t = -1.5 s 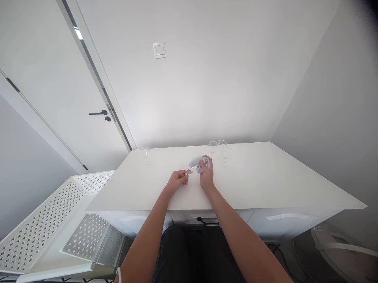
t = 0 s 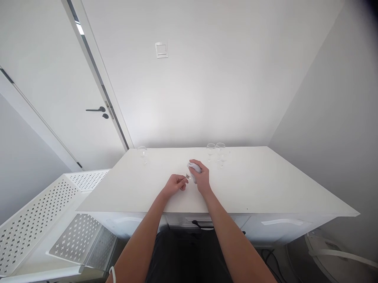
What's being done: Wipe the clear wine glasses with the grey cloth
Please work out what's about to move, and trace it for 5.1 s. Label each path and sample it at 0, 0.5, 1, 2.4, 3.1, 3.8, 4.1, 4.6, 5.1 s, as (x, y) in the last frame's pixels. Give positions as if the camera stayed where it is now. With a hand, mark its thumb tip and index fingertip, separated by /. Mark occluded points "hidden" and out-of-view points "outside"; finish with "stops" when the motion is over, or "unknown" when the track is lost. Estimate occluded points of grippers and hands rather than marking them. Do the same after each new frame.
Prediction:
grey cloth: (194, 169) (190, 171) (183, 171) (181, 181) (190, 180) (191, 178) (186, 178) (179, 184) (204, 177)
clear wine glass: (191, 173) (189, 171) (182, 165) (175, 170) (178, 169) (178, 168) (173, 166) (177, 165) (208, 157)
left hand: (188, 179)/(188, 186) (184, 175)/(185, 181) (182, 172)/(182, 174) (175, 168)/(176, 162) (177, 170)/(175, 160) (176, 169)/(174, 161) (174, 167)/(169, 159) (180, 169)/(172, 158) (167, 165)/(171, 169)
right hand: (191, 168)/(190, 163) (195, 162)/(182, 166) (182, 170)/(184, 164) (179, 175)/(179, 176) (186, 169)/(186, 171) (191, 167)/(188, 172) (187, 174)/(186, 174) (179, 182)/(177, 177) (205, 176)/(205, 171)

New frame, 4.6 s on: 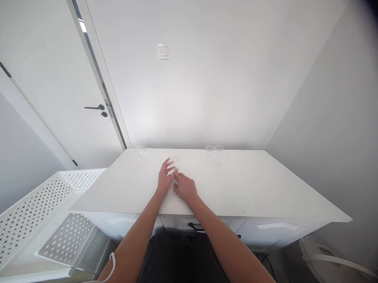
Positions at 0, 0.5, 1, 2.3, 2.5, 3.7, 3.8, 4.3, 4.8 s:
grey cloth: (176, 186) (202, 179) (203, 178) (200, 175) (200, 174) (177, 170) (183, 165) (174, 171) (173, 175)
clear wine glass: (175, 166) (206, 159) stops
clear wine glass: (141, 153) (141, 153) (141, 153) (165, 168) (160, 166) (161, 169) (162, 169) (166, 166) (162, 167)
left hand: (177, 170)/(170, 159) (165, 166)/(169, 169) (129, 166)/(131, 166) (168, 167)/(164, 165) (172, 169)/(168, 166) (169, 168)/(164, 166) (170, 168)/(165, 166) (173, 170)/(170, 167) (171, 168)/(166, 166)
right hand: (176, 183)/(174, 178) (203, 178)/(203, 173) (204, 177)/(206, 172) (200, 177)/(200, 173) (201, 178)/(198, 172) (180, 166)/(181, 166) (184, 164)/(184, 166) (172, 177)/(174, 166) (177, 181)/(171, 164)

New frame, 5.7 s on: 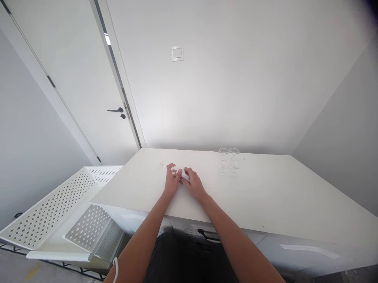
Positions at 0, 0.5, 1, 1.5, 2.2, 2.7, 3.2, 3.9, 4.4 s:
grey cloth: (184, 175) (185, 173) (185, 172) (185, 174) (188, 175) (200, 173) (191, 166) (194, 172) (184, 177)
clear wine glass: (172, 169) (177, 167) (178, 168) (179, 168) (178, 170) (192, 173) (187, 168) (193, 174) (181, 168)
left hand: (181, 169)/(176, 166) (182, 170)/(180, 165) (183, 171)/(180, 167) (184, 172)/(184, 167) (183, 170)/(183, 165) (187, 175)/(188, 174) (184, 174)/(182, 182) (189, 178)/(187, 185) unknown
right hand: (184, 178)/(183, 175) (185, 179)/(188, 165) (186, 180)/(183, 168) (188, 181)/(185, 166) (186, 176)/(186, 168) (198, 171)/(200, 168) (189, 173)/(185, 163) (200, 165)/(193, 164) (182, 175)/(181, 170)

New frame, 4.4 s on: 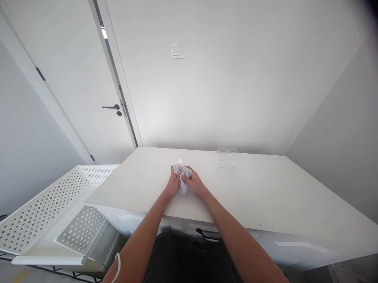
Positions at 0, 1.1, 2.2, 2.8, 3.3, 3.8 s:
grey cloth: (183, 177) (194, 171) (189, 174) (195, 179) (198, 172) (185, 180)
right hand: (181, 175)/(180, 170) (194, 167)/(192, 168) (189, 169)/(189, 165) (196, 165)/(194, 172) (196, 168)/(195, 172) (182, 178)/(183, 180)

